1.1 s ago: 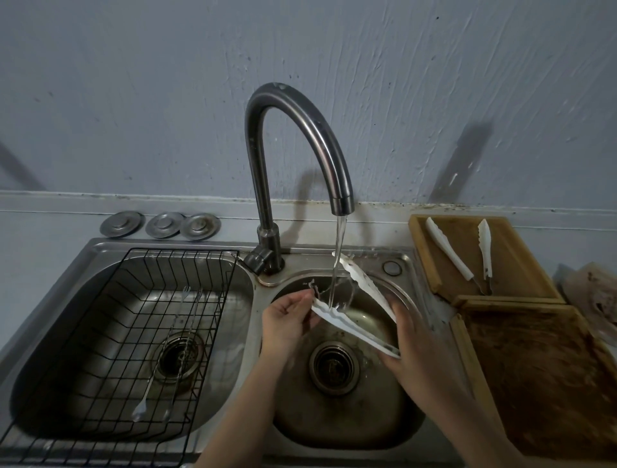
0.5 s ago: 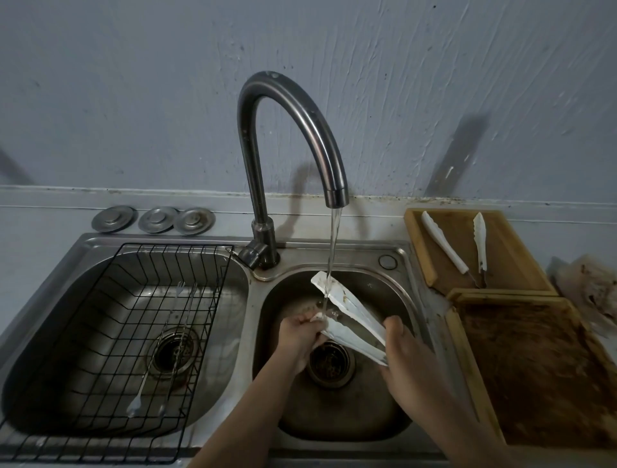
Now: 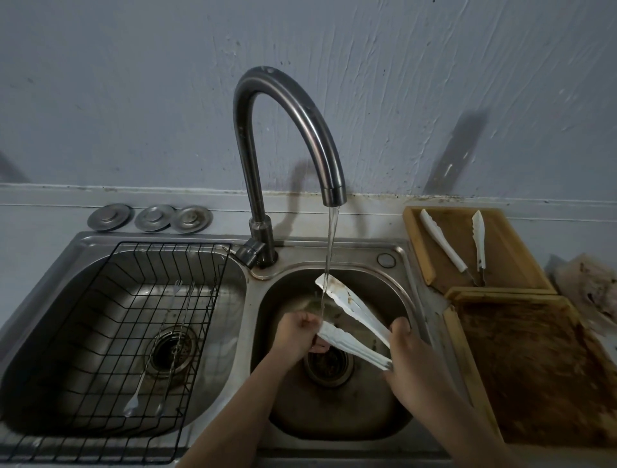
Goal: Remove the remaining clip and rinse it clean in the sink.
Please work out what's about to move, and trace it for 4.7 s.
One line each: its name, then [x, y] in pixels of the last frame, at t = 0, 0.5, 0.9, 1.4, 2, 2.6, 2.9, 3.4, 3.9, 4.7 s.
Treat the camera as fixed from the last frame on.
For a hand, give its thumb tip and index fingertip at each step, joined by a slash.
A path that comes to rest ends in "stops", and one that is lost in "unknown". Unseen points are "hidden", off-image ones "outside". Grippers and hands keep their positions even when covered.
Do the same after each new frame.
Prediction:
white plastic tongs: [357, 326] [342, 307] [342, 317] [333, 326] [335, 325] [339, 312] [350, 314] [359, 331] [374, 314] [330, 302]
left hand: [319, 321]/[324, 325] [305, 289]/[307, 280] [307, 312]/[312, 308] [338, 316]/[296, 287] [316, 290]/[305, 297] [334, 288]/[309, 283] [301, 276]/[303, 288] [312, 294]/[316, 293] [326, 312]/[333, 303] [319, 297]/[306, 278]
right hand: [380, 357]/[386, 324] [353, 343]/[366, 324] [357, 350]/[366, 332] [351, 353]/[351, 335] [353, 351]/[354, 342] [352, 332]/[354, 327] [371, 314]/[365, 303] [371, 316]/[374, 344] [394, 331]/[393, 330] [340, 323]/[349, 340]

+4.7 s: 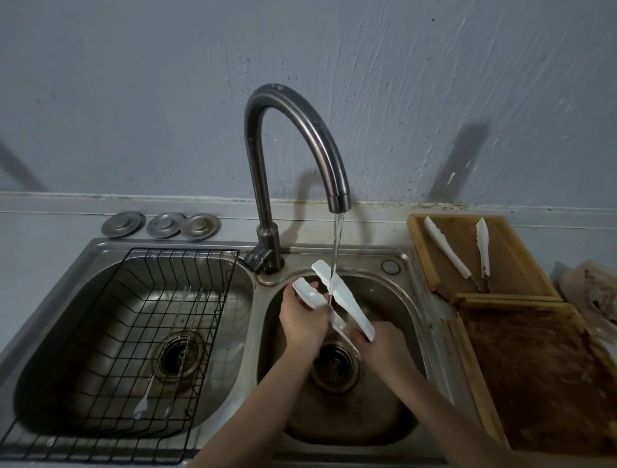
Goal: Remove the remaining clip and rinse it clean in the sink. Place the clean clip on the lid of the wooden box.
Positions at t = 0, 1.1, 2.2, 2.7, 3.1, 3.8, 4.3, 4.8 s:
white plastic tongs: [335, 307] [321, 307] [319, 307] [329, 307] [330, 301] [321, 326] [390, 277] [471, 246]
left hand: [325, 302]/[312, 284] [315, 320]/[332, 314] [314, 281]/[322, 281] [267, 273]/[235, 274] [247, 255]/[240, 254] [253, 257]/[240, 247] [310, 288]/[260, 269] [428, 272]/[439, 267]
right hand: [345, 328]/[354, 345] [305, 267]/[306, 274] [333, 316]/[334, 309] [343, 318]/[342, 335] [343, 313]/[338, 327] [329, 346]/[342, 324] [393, 296]/[401, 293] [475, 264]/[495, 243]

